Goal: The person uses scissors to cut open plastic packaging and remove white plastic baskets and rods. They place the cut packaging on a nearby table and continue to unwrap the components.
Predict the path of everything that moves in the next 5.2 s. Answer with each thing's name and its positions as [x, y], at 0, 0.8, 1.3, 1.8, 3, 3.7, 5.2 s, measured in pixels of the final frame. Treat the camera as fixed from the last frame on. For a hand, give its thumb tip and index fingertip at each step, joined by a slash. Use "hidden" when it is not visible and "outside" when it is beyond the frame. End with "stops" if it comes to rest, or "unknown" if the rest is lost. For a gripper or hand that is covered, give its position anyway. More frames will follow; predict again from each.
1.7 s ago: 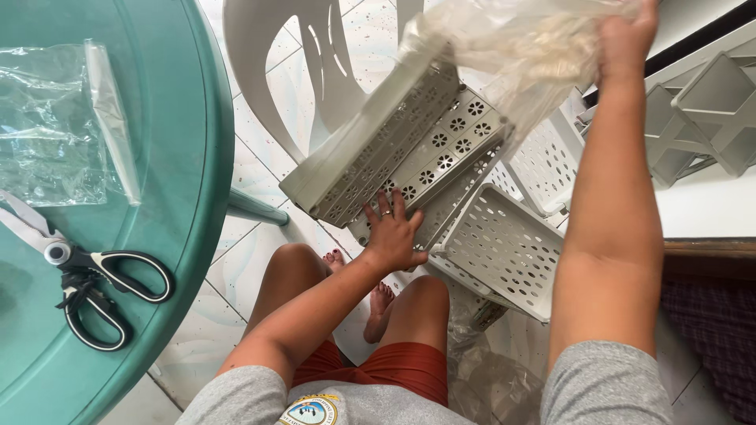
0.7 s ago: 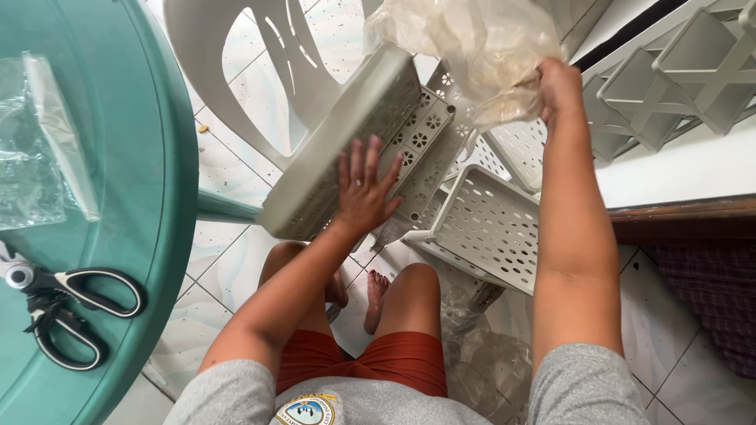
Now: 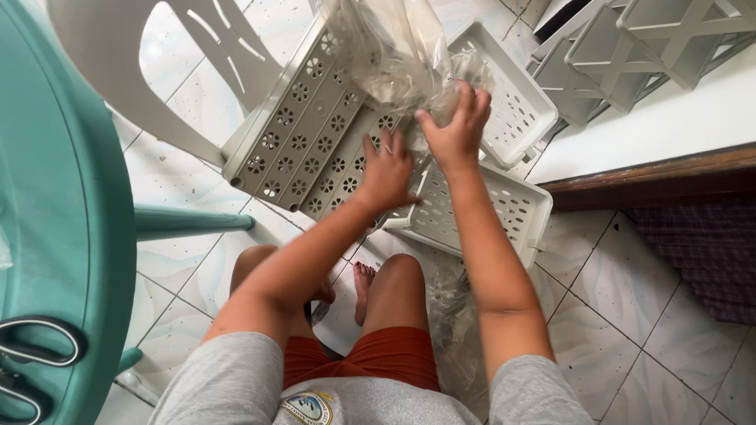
large clear plastic wrapper: [408, 59] [554, 55] [547, 145] [560, 158] [583, 145] [557, 148] [500, 338]
gray flower-pattern basket: [317, 142] [317, 142] [317, 142] [317, 142] [317, 142] [317, 142] [315, 121]
gray flower-pattern basket: [360, 159] [360, 137] [365, 130] [367, 122] stops
gray flower-pattern basket: [410, 155] [437, 134] [438, 133] [419, 134] [418, 144] [443, 138] [384, 206]
left hand: [415, 198]/[400, 157] [388, 189]/[382, 186] [389, 186]/[384, 185] [448, 155]/[448, 154] [447, 166]/[442, 163] [509, 148]/[486, 147] [310, 173]/[251, 136]
right hand: [422, 119]/[458, 87] [577, 75]/[567, 74] [532, 181]/[517, 157] [512, 180]/[503, 167] [492, 122]/[494, 126] [526, 150]/[525, 155] [401, 222]/[401, 211]

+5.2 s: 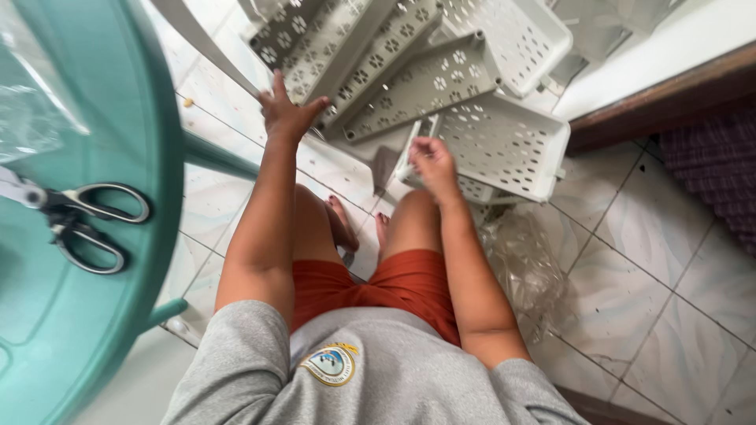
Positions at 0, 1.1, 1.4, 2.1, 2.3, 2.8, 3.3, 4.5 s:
gray flower-pattern basket: [331, 47] [305, 38] [268, 42] [283, 64] [334, 73] [463, 97] [488, 112] [499, 114]
gray flower-pattern basket: [384, 57] [384, 57] [377, 64] [455, 40] [503, 41] [538, 144] [524, 175] [524, 175]
left hand: [328, 103]/[275, 71] [235, 90]/[270, 80] [220, 123]/[256, 105] [241, 135]/[273, 113] [279, 137]/[323, 124] [405, 143]/[435, 156] [425, 154]/[453, 170] [369, 115]/[358, 110]
right hand: [415, 152]/[415, 143] [369, 130]/[390, 120] [348, 97]/[365, 103] [473, 43]/[499, 27] [494, 96]/[519, 83] [514, 166]/[518, 163] [492, 159]/[507, 139] [484, 145]/[511, 142]

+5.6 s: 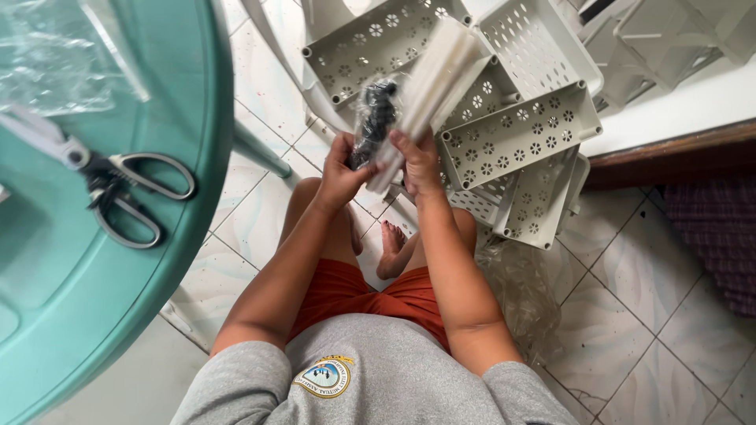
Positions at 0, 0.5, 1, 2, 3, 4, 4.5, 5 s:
bundle of white rods: [425, 100] [427, 144] [448, 160] [346, 181] outside outside outside outside
bag of black caster wheels: [374, 118] [347, 154] [345, 167] [332, 178] outside outside outside outside
black-handled scissors: [100, 174] [100, 174] [100, 174] [100, 174] [62, 195] [57, 284] [16, 246] outside
left hand: [382, 163]/[360, 144] [357, 152]/[362, 151] [353, 158]/[357, 155] [321, 146]/[336, 149] outside outside outside outside
right hand: [395, 132]/[417, 106] [402, 153]/[417, 127] [411, 173]/[458, 133] [362, 226]/[383, 229] [126, 223]/[113, 187] [151, 253]/[177, 265] [109, 226]/[132, 184] outside

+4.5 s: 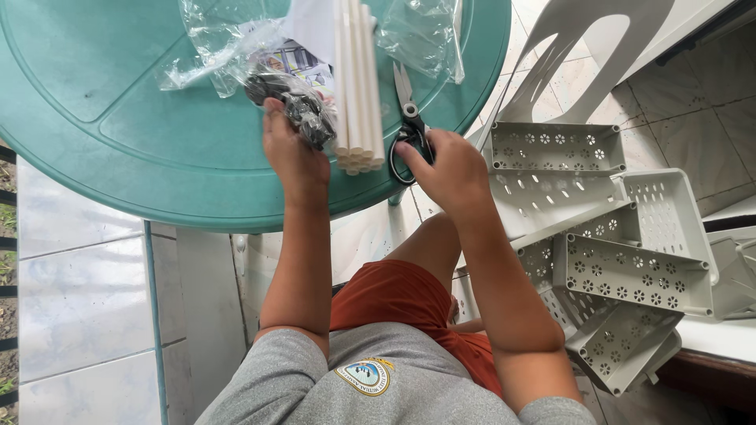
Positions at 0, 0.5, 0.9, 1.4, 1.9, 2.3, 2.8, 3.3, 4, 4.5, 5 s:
bundle of white rods: [356, 83] [360, 76] [380, 92] [384, 70] [511, 82] [463, 70] [461, 72] [465, 78] [464, 83] [499, 82] [543, 115]
bag of black caster wheels: [292, 106] [292, 113] [313, 112] [308, 101] [220, 92] [334, 112] [317, 135] stops
left hand: [269, 102]/[285, 89] [274, 105]/[302, 93] [308, 104]/[323, 117] [272, 100]/[309, 103] [183, 77]/[205, 66] [343, 110]/[328, 87] [415, 158]/[418, 135] [435, 161]/[442, 150] [427, 165]/[430, 158] [454, 155]/[439, 155] [416, 150]/[400, 160]
right hand: [404, 150]/[428, 136] [371, 155]/[363, 110] [441, 186]/[375, 151] [373, 182]/[394, 104] [486, 190]/[461, 106] [434, 165]/[443, 103] [417, 169]/[448, 107] [420, 151]/[492, 106] [421, 180]/[458, 112] [442, 150]/[521, 106] [491, 221]/[478, 158]

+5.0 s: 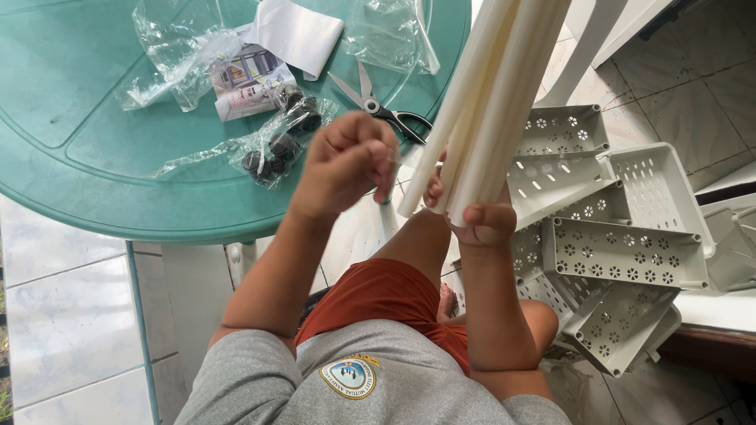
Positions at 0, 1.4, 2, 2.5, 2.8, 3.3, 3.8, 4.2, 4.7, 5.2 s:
bundle of white rods: [494, 100] [384, 74] [363, 78] [368, 85] [398, 66] [390, 71] [391, 80] [389, 77] [371, 79] [365, 85]
folded white paper sheet: [298, 35] [298, 35] [298, 35] [298, 35] [298, 35] [302, 29] [295, 24] [295, 21] [288, 22] [294, 23]
left hand: [381, 145]/[366, 157] [300, 104]/[298, 115] [332, 94]/[336, 104] [258, 52]/[268, 66] [272, 25]/[254, 39] [273, 57]/[265, 52] [297, 64]/[269, 45] [258, 40]/[263, 42] [245, 43]/[251, 33] unknown
right hand: [463, 210]/[447, 149] [392, 151]/[391, 88] [374, 141]/[390, 88] [418, 146]/[397, 93] [434, 139]/[424, 73] [428, 144]/[420, 79] [430, 150]/[422, 86] [429, 146]/[419, 82] [412, 147]/[401, 87] [400, 162]/[393, 93]

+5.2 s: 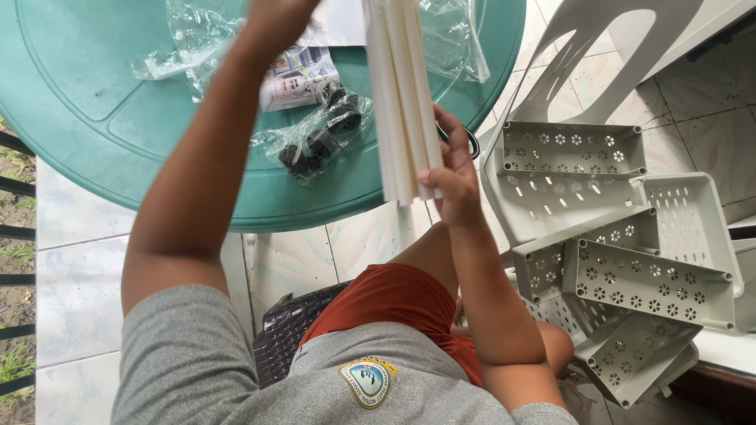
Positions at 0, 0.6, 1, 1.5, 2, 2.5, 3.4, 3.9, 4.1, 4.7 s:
bundle of white rods: [402, 97] [359, 102] [347, 116] [391, 131] [406, 148] [375, 167] [380, 184] [389, 225] [394, 221] [410, 227]
black-handled scissors: [463, 136] [411, 120] [422, 146] [463, 208] [459, 209] [493, 180] [380, 121] stops
right hand: [428, 181]/[430, 107] [411, 152]/[423, 122] [426, 190]/[434, 150] [501, 238]/[464, 205] [481, 244]/[461, 206] [480, 189]/[495, 167] [403, 153]/[402, 139] [413, 177]/[414, 164] [418, 166]/[417, 161] [440, 198]/[446, 168]

